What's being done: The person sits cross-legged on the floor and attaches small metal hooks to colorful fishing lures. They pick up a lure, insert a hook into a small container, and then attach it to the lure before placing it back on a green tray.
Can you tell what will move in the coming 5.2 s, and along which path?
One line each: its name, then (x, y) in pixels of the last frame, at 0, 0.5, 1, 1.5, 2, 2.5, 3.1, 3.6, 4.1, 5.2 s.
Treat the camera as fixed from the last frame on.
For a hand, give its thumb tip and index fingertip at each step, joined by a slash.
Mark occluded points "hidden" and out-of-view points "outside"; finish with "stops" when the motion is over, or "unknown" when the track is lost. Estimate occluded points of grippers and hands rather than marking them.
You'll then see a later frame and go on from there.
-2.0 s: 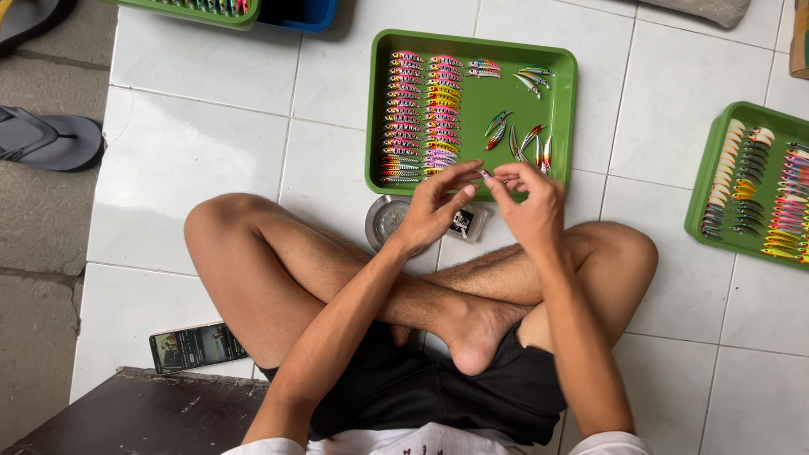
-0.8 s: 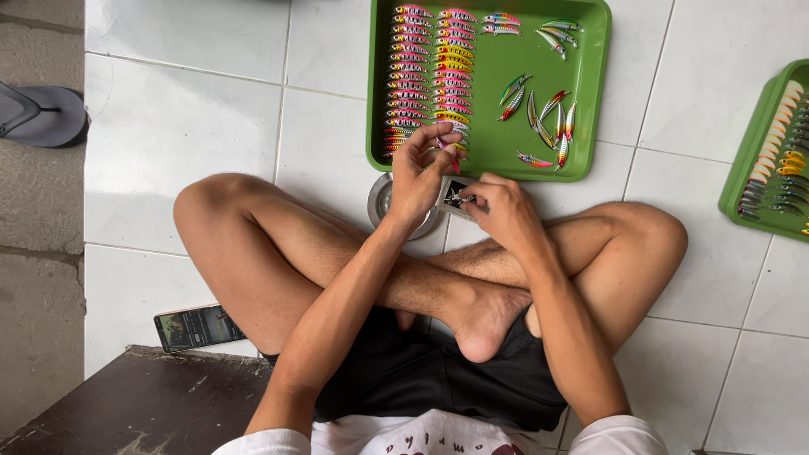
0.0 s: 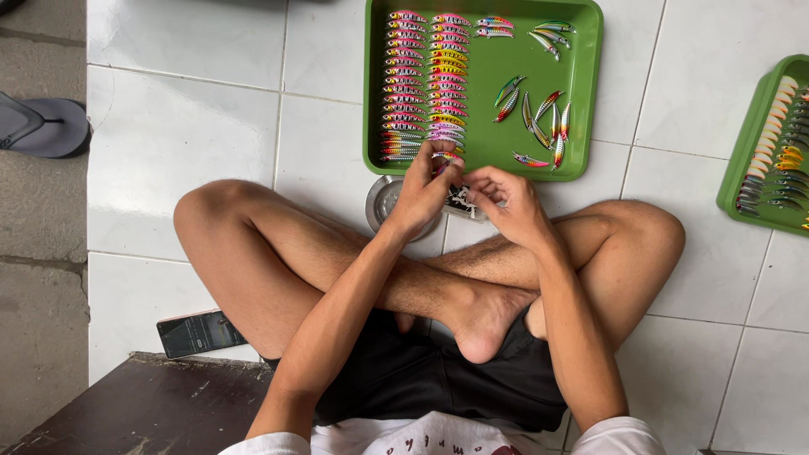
pink and blue fishing lure: (444, 164) (442, 167) (446, 168) (451, 170) (448, 171) (449, 174) hidden hidden hidden (463, 169)
small white lure fitting: hidden (470, 175) (471, 166) (476, 168) (476, 166) (473, 167) (464, 169) (471, 166) (481, 160) (467, 169)
left hand: (457, 162)/(457, 147) (476, 168)/(474, 158) (467, 164)/(469, 157) (475, 170)/(477, 164) (477, 171)/(473, 166) (473, 172)/(473, 167) (449, 169)/(452, 172) (401, 197)/(405, 204) (435, 193)/(435, 203) (452, 162)/(458, 145)
right hand: (467, 194)/(464, 183) (475, 175)/(476, 174) (474, 169)/(481, 157) (481, 165)/(483, 153) (484, 162)/(479, 154) (479, 161)/(471, 161) (469, 171)/(467, 168) (475, 168)/(473, 164) (485, 165)/(483, 160) (473, 169)/(469, 169)

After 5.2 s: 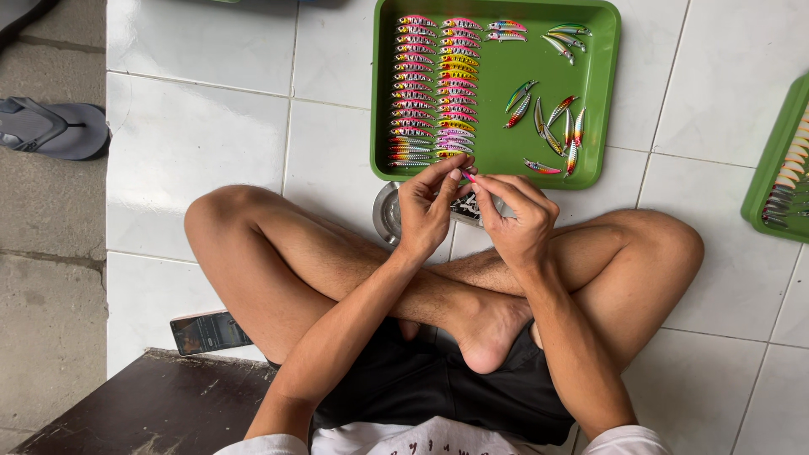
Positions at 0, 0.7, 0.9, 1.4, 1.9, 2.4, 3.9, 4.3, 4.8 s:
pink and blue fishing lure: (469, 177) (470, 176) (470, 175) (473, 186) (474, 192) (475, 189) (500, 47) stops
left hand: (458, 170)/(465, 153) (459, 172)/(466, 155) (459, 171)/(467, 156) (464, 173)/(458, 159) (470, 174)/(465, 164) (472, 171)/(466, 163) (465, 143)/(458, 141) (467, 146)/(461, 145) (470, 148)/(465, 145)
right hand: (478, 178)/(474, 179) (478, 179)/(477, 175) (478, 179)/(479, 175) (470, 187)/(475, 166) (477, 184)/(479, 188) (476, 183)/(479, 185) (513, 44)/(512, 40) (514, 42)/(512, 36) (512, 40)/(512, 32)

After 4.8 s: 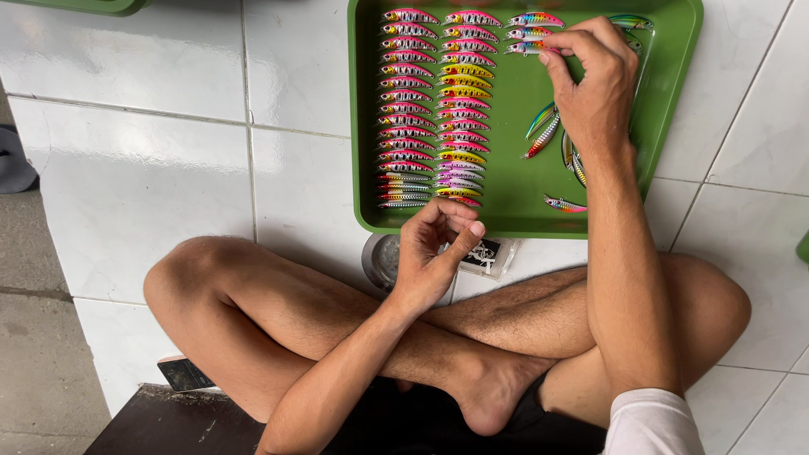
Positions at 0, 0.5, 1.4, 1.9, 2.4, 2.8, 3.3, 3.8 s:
pink and blue fishing lure: (565, 205) (565, 205) (565, 205) (551, 206) (504, 260) (489, 240) (465, 238) (471, 244)
left hand: (480, 226)/(474, 219) (480, 226)/(474, 219) (472, 221)/(468, 218) (471, 238)/(468, 232) (497, 268)/(502, 253) (483, 266)/(483, 230) (456, 248)/(457, 225) (465, 248)/(464, 228)
right hand: (544, 50)/(545, 43) (544, 50)/(545, 42) (597, 84)/(584, 92) (542, 227)/(545, 214) (490, 293)/(504, 272) (487, 272)/(498, 263) (494, 279)/(490, 266) (476, 269)/(477, 264)

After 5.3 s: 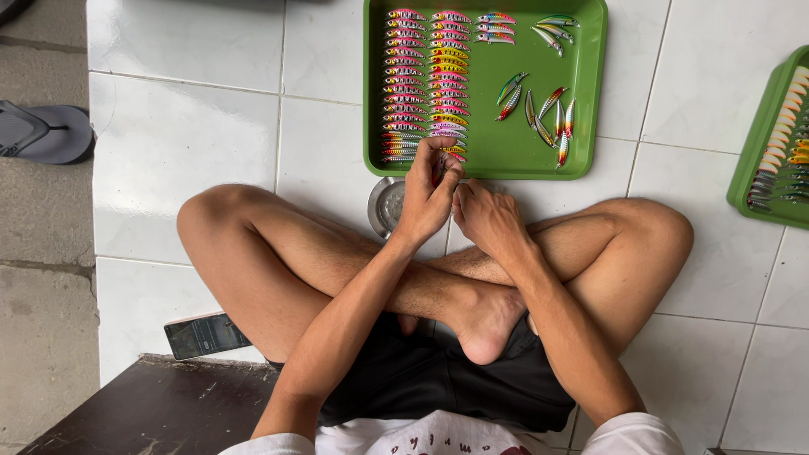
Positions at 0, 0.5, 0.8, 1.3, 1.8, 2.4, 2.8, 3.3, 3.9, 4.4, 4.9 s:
pink and blue fishing lure: (446, 164) (446, 164) (444, 165) (443, 166) (442, 173) (456, 190) (451, 185) (452, 188) (453, 193) hidden hidden
left hand: (455, 167)/(456, 143) (455, 168)/(456, 144) (454, 167)/(456, 145) (455, 168)/(456, 145) (458, 169)/(464, 156) (476, 186)/(480, 180) (472, 181)/(474, 172) (472, 181)/(469, 176) (474, 183)/(474, 185) (456, 178)/(454, 178) (401, 203)/(408, 196)
right hand: (461, 201)/(467, 209) (461, 203)/(467, 207) (460, 203)/(466, 207) (462, 205)/(469, 211) (473, 205)/(472, 203) (480, 184)/(481, 179) (486, 176)/(476, 169) (479, 175)/(469, 168) (480, 181)/(473, 176) (473, 188)/(473, 182) (482, 185)/(481, 179)

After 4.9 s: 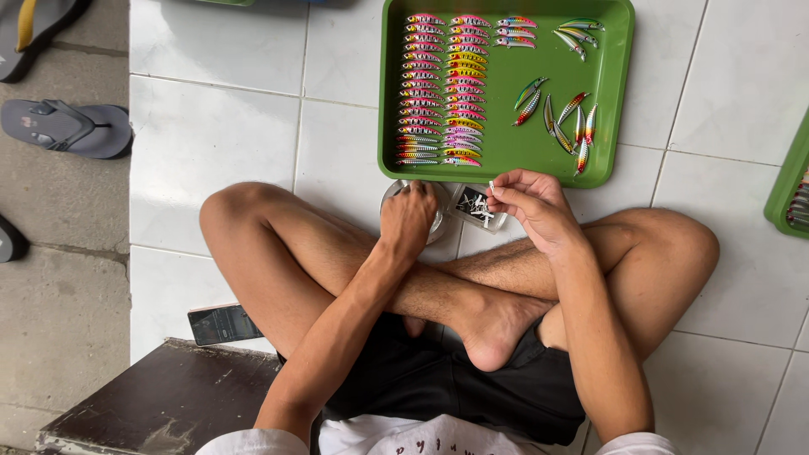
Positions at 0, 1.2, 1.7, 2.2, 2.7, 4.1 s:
small white lure fitting: (492, 185) (485, 181) (474, 176) stops
left hand: (415, 206)/(422, 198) (464, 173)/(468, 158) (461, 169)/(466, 158) (462, 169)/(467, 158) (464, 171)/(468, 161) (467, 168)/(461, 156)
right hand: (494, 191)/(494, 184) (483, 182)/(486, 176) (481, 178)/(477, 174) (483, 180)/(479, 168) (484, 180)/(479, 170) (470, 183)/(477, 175)

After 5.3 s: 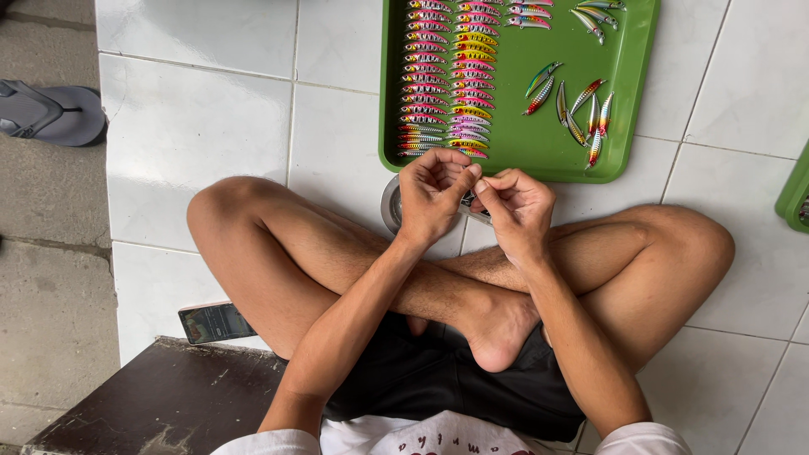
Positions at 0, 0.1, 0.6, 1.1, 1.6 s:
pink and blue fishing lure: (478, 185) (477, 183) (483, 167) (522, 35) (519, 38)
left hand: (480, 166)/(470, 160) (479, 166)/(469, 159) (470, 152)/(464, 150) (473, 139)/(464, 130) (476, 134)/(476, 140)
right hand: (480, 181)/(482, 184) (481, 180)/(484, 184) (485, 171)/(491, 165) (538, 39)/(535, 37) (532, 43)/(534, 37)

